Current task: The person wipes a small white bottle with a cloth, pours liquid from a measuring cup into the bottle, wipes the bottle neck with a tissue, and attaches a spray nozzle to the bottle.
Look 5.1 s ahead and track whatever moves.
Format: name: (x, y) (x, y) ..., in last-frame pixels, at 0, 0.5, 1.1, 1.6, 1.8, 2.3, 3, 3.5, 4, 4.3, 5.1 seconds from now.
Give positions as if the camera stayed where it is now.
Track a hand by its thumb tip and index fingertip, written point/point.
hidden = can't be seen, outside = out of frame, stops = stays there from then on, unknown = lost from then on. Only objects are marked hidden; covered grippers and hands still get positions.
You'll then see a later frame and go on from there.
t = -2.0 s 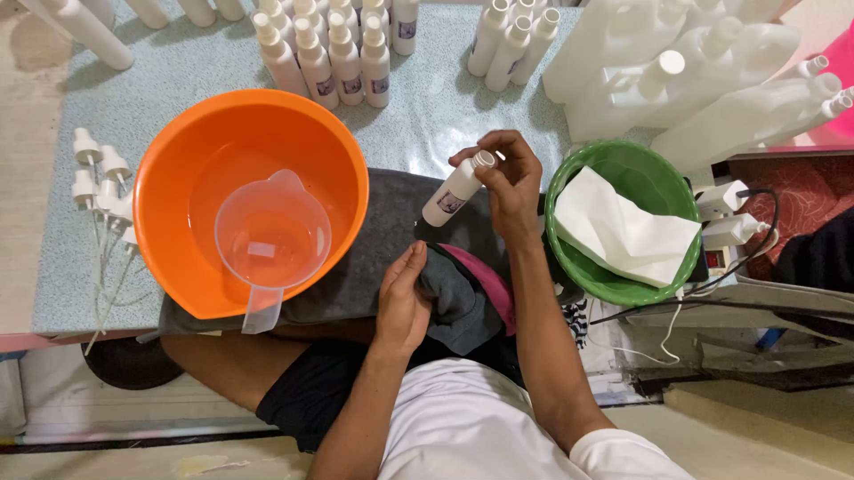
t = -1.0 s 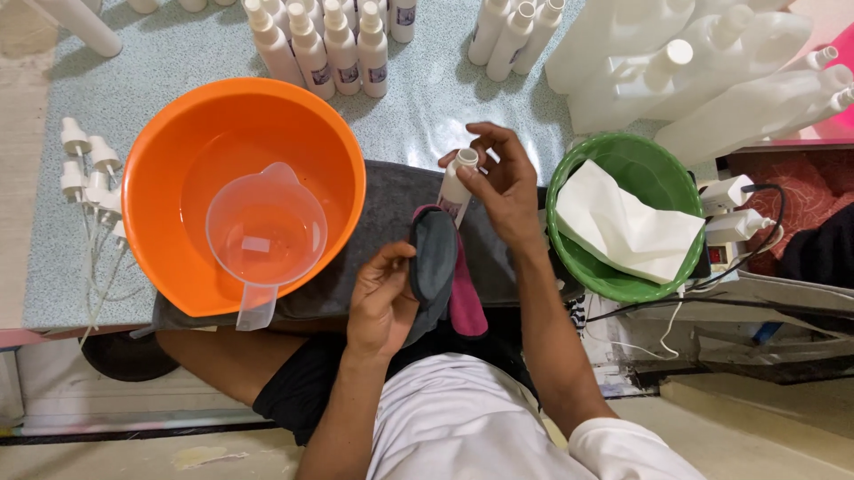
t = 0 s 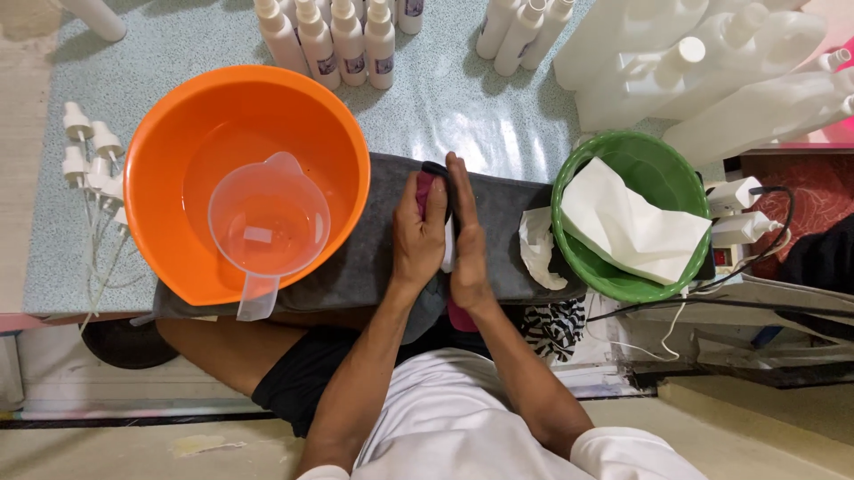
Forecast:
small white bottle: (447, 233) (452, 222) (461, 205) (440, 230) (448, 220) (452, 224) (461, 188) (486, 173) (518, 156) (476, 169) (410, 186)
pink and grey cloth: (435, 247) (445, 249) (448, 246) (433, 241) (442, 234) (445, 251) (451, 255) (464, 234) (476, 247) (468, 244) (465, 268)
left hand: (438, 185)/(447, 187) (444, 186)/(458, 183) (465, 204)/(464, 180) (438, 180)/(443, 185) (440, 183)/(445, 187) (426, 176)/(441, 184) (453, 217)/(463, 196) (467, 233)/(477, 204) (478, 277)/(483, 233) (482, 290)/(491, 279) (438, 295)/(441, 285)
right hand: (471, 222)/(453, 161) (482, 192)/(457, 166) (487, 190)/(453, 170) (458, 229)/(454, 215) (462, 235)/(456, 210) (476, 209)/(454, 212) (490, 202)/(481, 170) (527, 149)/(517, 117) (503, 144)/(512, 113) (450, 176)/(475, 136) (391, 211)/(410, 159)

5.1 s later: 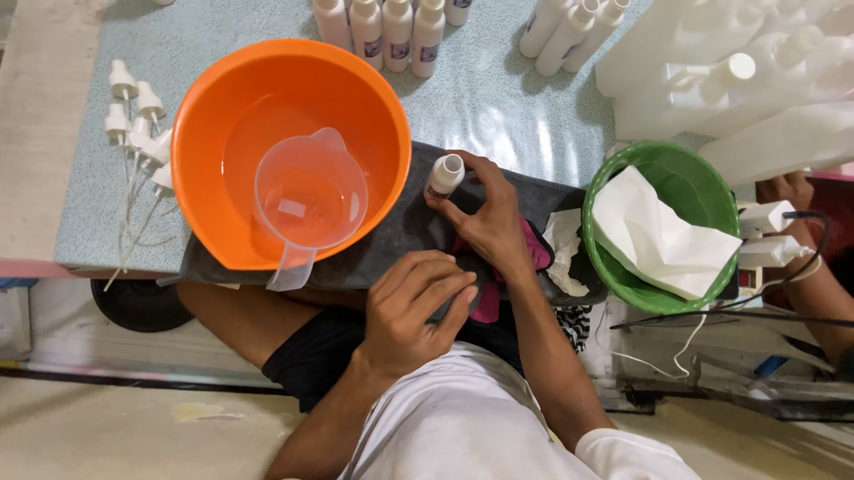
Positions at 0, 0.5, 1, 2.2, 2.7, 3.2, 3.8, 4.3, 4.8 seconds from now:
white spray nozzle with tube: (121, 81) (121, 81) hidden hidden (419, 302) (548, 218) (535, 196) (542, 200) (525, 256)
small clear nozzle cap: hidden hidden hidden hidden hidden (559, 210) (545, 186) (545, 179) (533, 198)
left hand: (473, 285)/(477, 276) (33, 111)/(43, 93) (126, 52)/(84, 45) outside (433, 319)/(413, 285) (544, 225)/(551, 202) (518, 220)/(519, 210) (509, 230)/(514, 222) (546, 227)/(509, 248)
right hand: (426, 200)/(451, 150) (473, 236)/(488, 190) (491, 250)/(480, 246) (486, 250)/(469, 253) (515, 256)/(502, 253) (537, 228)/(545, 196) (547, 196)/(522, 175) (571, 189)/(520, 170) (513, 268)/(505, 248)

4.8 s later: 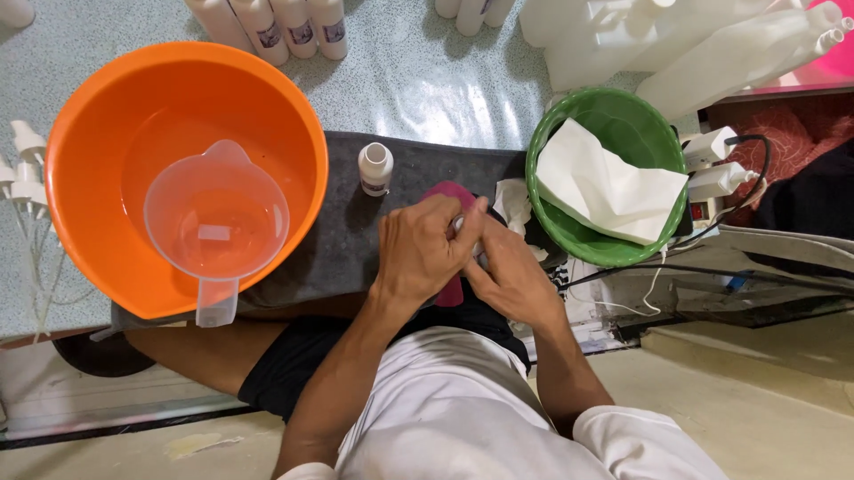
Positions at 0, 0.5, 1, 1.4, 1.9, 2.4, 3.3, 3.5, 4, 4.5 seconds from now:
pink and grey cloth: (448, 240) (448, 240) (448, 240) (448, 240) (447, 236) (457, 245) (433, 248) (449, 250) (456, 263) (461, 240)
white spray nozzle with tube: (470, 237) (457, 257) (475, 242) (493, 228) (495, 223) (479, 258) (484, 229) (467, 226) (527, 160) (602, 113)
small clear nozzle cap: (468, 174) (457, 197) (447, 222) (443, 195) (439, 168) stops
left hand: (482, 206)/(451, 234) (453, 211)/(444, 252) (438, 192)/(439, 234) (462, 169)/(445, 158) (458, 257)/(436, 218) (453, 252)/(446, 254) (386, 222)/(408, 219) (442, 246)/(442, 228) (454, 254)/(454, 246) (456, 238)/(450, 213)
right hand: (462, 251)/(452, 231) (440, 259)/(442, 261) (452, 248)/(464, 257) (486, 233)/(471, 219) (476, 231)/(471, 218) (444, 273)/(451, 241) (474, 242)/(464, 219) (459, 236)/(450, 215) (525, 171)/(514, 143) (613, 132)/(589, 86)

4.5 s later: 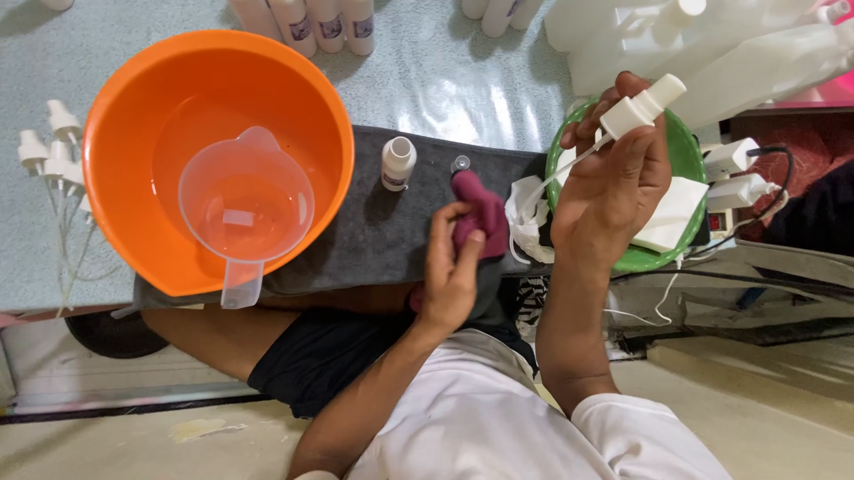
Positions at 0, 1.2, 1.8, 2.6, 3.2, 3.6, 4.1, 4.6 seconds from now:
pink and grey cloth: (480, 236) (496, 291) (482, 298) (458, 299) stops
white spray nozzle with tube: (635, 112) (571, 116) (529, 128) (488, 149) (478, 155) (475, 156) stops
clear plastic measuring cup: (246, 200) (246, 200) (246, 200) (246, 200) (246, 200) (246, 200) (234, 190) (232, 160)
left hand: (477, 233)/(472, 208) (500, 311)/(520, 286) (476, 321)/(492, 299) (434, 284)/(434, 269) (434, 284)/(436, 274) (277, 301)/(186, 299) (246, 271)/(205, 267) (216, 151)/(188, 138)
right hand: (647, 131)/(623, 86) (572, 130)/(561, 92) (524, 141)/(529, 102) (475, 152)/(493, 136) (483, 169)/(484, 140) (392, 188)/(434, 108) (378, 176)/(416, 130) (367, 185)/(399, 153)

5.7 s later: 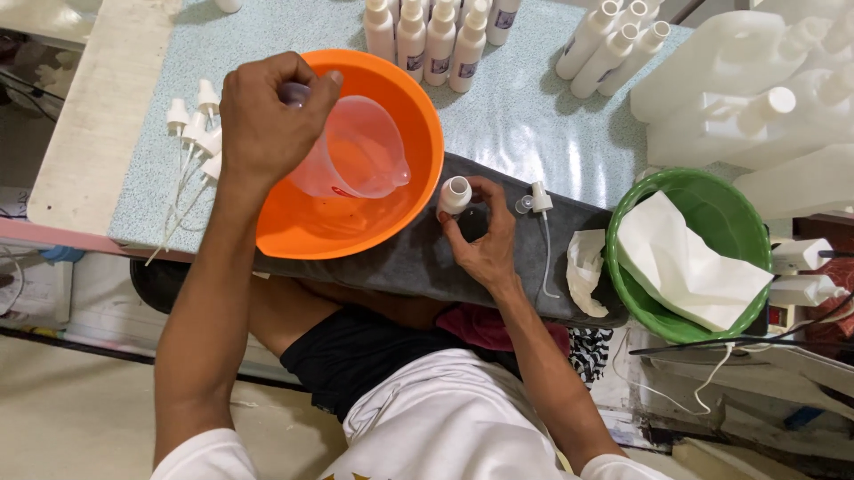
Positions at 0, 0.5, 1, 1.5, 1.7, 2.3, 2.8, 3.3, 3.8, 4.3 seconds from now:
small white bottle: (454, 199) (456, 199) (470, 192) (472, 190) (468, 192) (453, 201) stops
clear plastic measuring cup: (352, 148) (363, 149) (387, 154) (357, 97) (340, 108) (375, 158) (384, 163) (389, 166) stops
left hand: (332, 75)/(314, 106) (327, 65)/(311, 106) (348, 85)/(333, 118) (268, 38)/(276, 77) (255, 41)/(259, 85) (333, 61)/(316, 109) (355, 66)/(329, 118) (371, 77)/(344, 121) (379, 74)/(349, 118) (386, 75)/(355, 119)
right hand: (448, 213)/(466, 183) (449, 212)/(466, 183) (463, 205)/(488, 176) (464, 203)/(493, 174) (461, 204)/(487, 174) (452, 214)/(459, 182) (451, 218)/(454, 187) stops

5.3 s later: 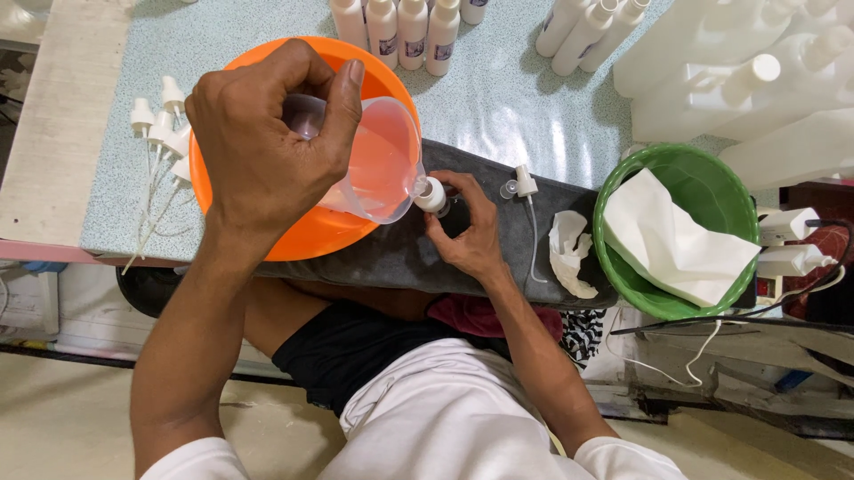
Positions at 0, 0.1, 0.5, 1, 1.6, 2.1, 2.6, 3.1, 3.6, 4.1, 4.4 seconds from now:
left hand: (348, 62)/(319, 115) (351, 64)/(318, 116) (356, 64)/(325, 112) (360, 63)/(327, 114) (364, 70)/(332, 117) (369, 70)/(336, 116) (371, 67)/(337, 116) (376, 70)/(342, 116) (373, 72)/(341, 115) (375, 70)/(344, 116) (382, 70)/(348, 117)

